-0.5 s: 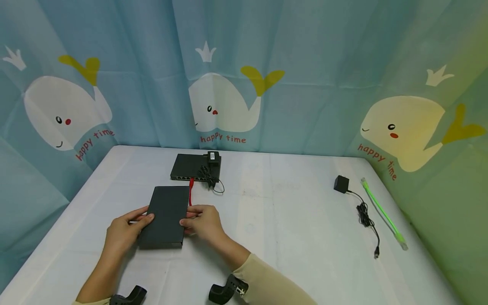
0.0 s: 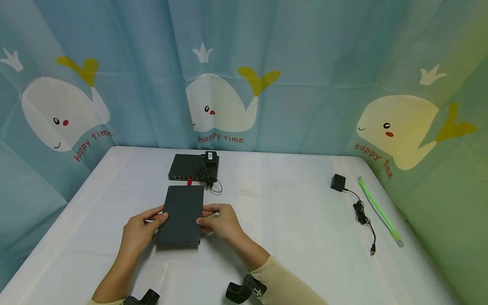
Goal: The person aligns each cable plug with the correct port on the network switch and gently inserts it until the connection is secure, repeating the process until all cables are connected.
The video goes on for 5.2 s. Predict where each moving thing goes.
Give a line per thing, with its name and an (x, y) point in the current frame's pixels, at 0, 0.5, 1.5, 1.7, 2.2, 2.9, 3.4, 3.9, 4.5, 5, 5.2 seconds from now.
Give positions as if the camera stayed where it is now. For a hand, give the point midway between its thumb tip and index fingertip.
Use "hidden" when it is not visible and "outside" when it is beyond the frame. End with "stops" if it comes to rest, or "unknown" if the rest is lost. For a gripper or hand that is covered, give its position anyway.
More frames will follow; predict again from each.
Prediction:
plain black network switch: (181, 215) (202, 214) (239, 212) (245, 210) (252, 208) (255, 207) (255, 205) (255, 205) (256, 201) (259, 194) (259, 191)
left hand: (175, 210) (196, 210) (234, 208) (240, 205) (247, 202) (250, 201) (250, 201) (250, 201) (252, 197) (256, 190) (256, 187)
right hand: (208, 215) (230, 213) (266, 213) (272, 211) (278, 210) (280, 208) (280, 208) (280, 208) (281, 207) (283, 199) (283, 196)

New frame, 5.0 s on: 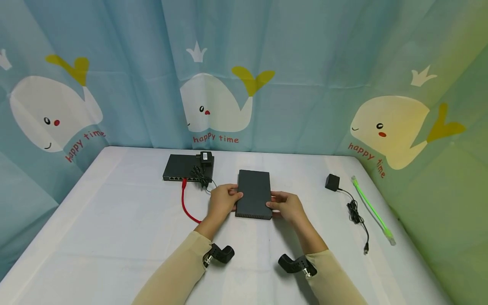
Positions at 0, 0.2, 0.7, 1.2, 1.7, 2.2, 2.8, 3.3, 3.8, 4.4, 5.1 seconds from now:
plain black network switch: (254, 194) (254, 191) (255, 184) (255, 183) (255, 183) (255, 183) (258, 182) stops
left hand: (251, 190) (251, 187) (252, 180) (250, 164) (254, 164) (254, 164) (252, 165) (250, 167) (249, 171) (249, 171) (257, 164)
right hand: (278, 199) (278, 196) (278, 189) (278, 187) (279, 189) (279, 196) (285, 190) (288, 187) (291, 181) (288, 190) (288, 191)

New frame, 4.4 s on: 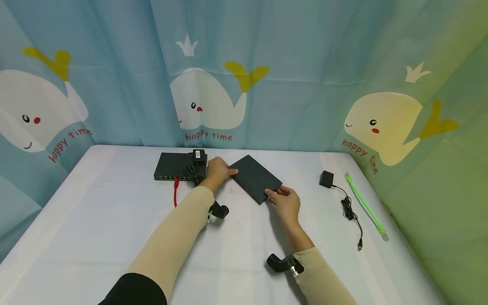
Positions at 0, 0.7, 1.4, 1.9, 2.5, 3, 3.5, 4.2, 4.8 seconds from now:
left hand: (243, 169) (251, 162) (245, 165) (241, 168) stops
right hand: (283, 188) (283, 189) (283, 181) (282, 175) (279, 169) (280, 171) (281, 172) (316, 181) (365, 204)

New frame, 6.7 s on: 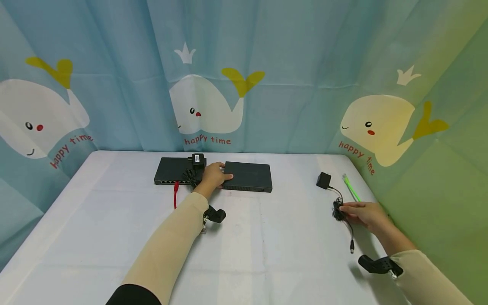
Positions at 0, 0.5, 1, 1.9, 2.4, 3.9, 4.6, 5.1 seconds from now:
black power adapter with bundled cord: (338, 208) (327, 209) (315, 207) (308, 206) (308, 206) (289, 199) (281, 194) (279, 193)
right hand: (349, 209) (338, 208) (326, 207) (319, 205) (317, 206) (301, 197) (294, 192) (293, 192)

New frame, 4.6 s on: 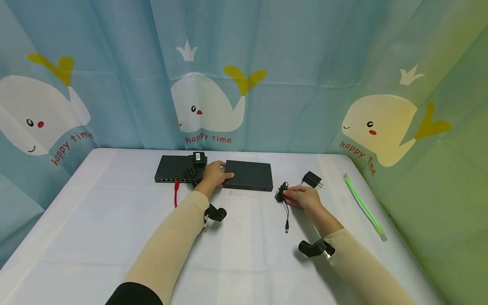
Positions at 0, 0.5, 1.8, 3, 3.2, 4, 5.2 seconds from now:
black power adapter with bundled cord: (281, 193) (280, 192) (281, 192) (287, 190) (287, 190) (293, 192) (306, 184)
right hand: (294, 191) (294, 191) (283, 207) (271, 215) (271, 215) (270, 207) (275, 197)

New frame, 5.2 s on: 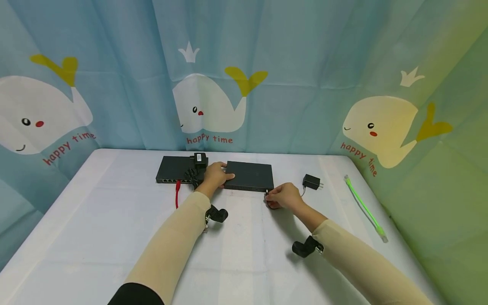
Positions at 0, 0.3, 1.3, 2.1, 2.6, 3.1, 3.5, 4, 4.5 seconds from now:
right hand: (276, 198) (275, 197) (273, 196) (273, 196) (273, 196) (273, 194) (279, 188) stops

